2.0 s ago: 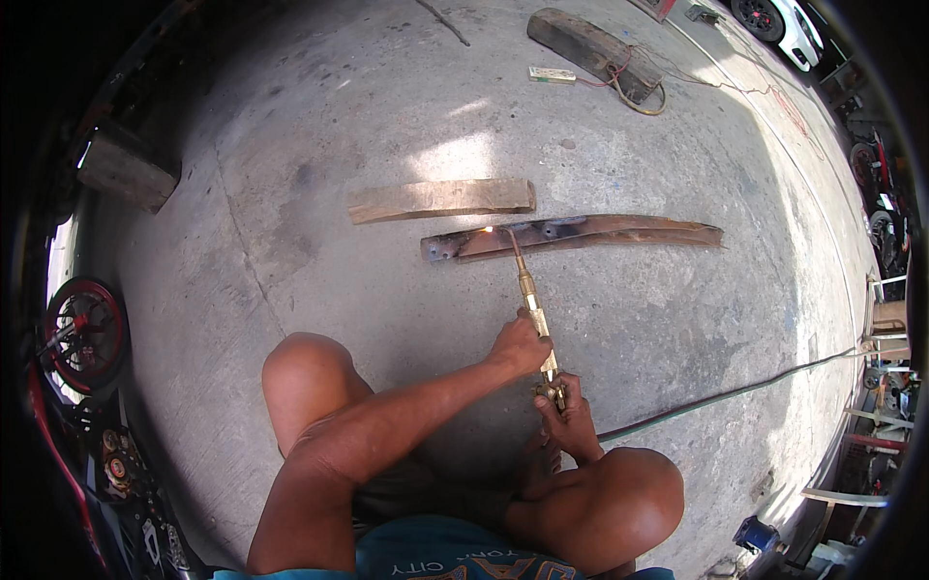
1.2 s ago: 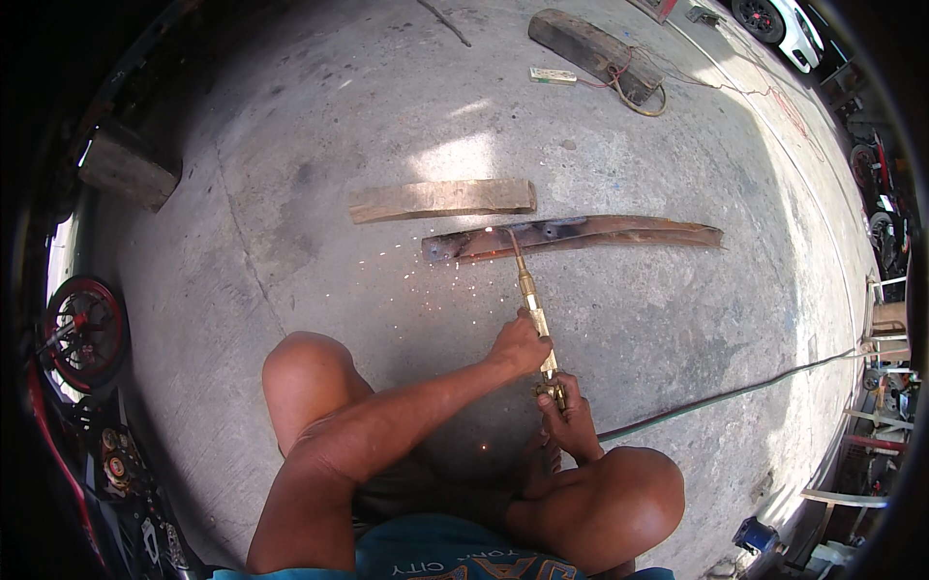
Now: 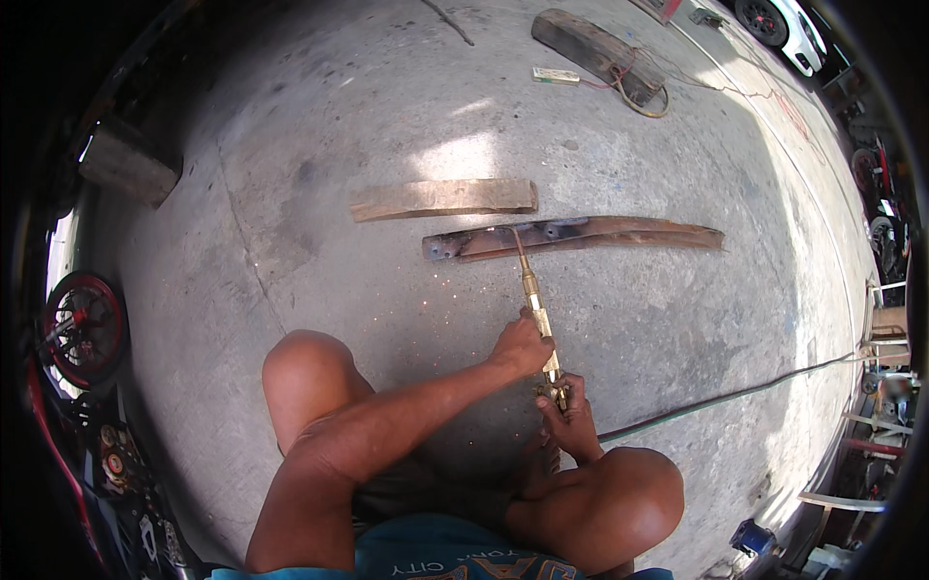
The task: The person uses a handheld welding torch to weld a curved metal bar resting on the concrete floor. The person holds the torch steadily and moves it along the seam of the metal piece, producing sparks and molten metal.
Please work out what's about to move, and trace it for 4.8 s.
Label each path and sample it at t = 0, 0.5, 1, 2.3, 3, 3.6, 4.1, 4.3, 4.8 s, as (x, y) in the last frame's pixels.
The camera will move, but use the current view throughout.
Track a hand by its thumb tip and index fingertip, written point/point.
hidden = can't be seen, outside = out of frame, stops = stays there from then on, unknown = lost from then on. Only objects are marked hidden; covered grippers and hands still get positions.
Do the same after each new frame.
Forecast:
brass gas welding torch: (540, 318) (536, 317) (535, 318) (537, 316) (519, 315) stops
left hand: (552, 342)/(530, 321) (549, 341)/(526, 320) (547, 343)/(526, 322) (549, 342)/(524, 323) (534, 334)/(513, 330) stops
right hand: (539, 401)/(557, 386) (537, 400)/(555, 385) (536, 401)/(553, 387) (538, 400)/(557, 386) (523, 401)/(530, 383) (524, 399)/(530, 384) (525, 399)/(531, 385) (525, 400)/(531, 385) (523, 403)/(534, 378)

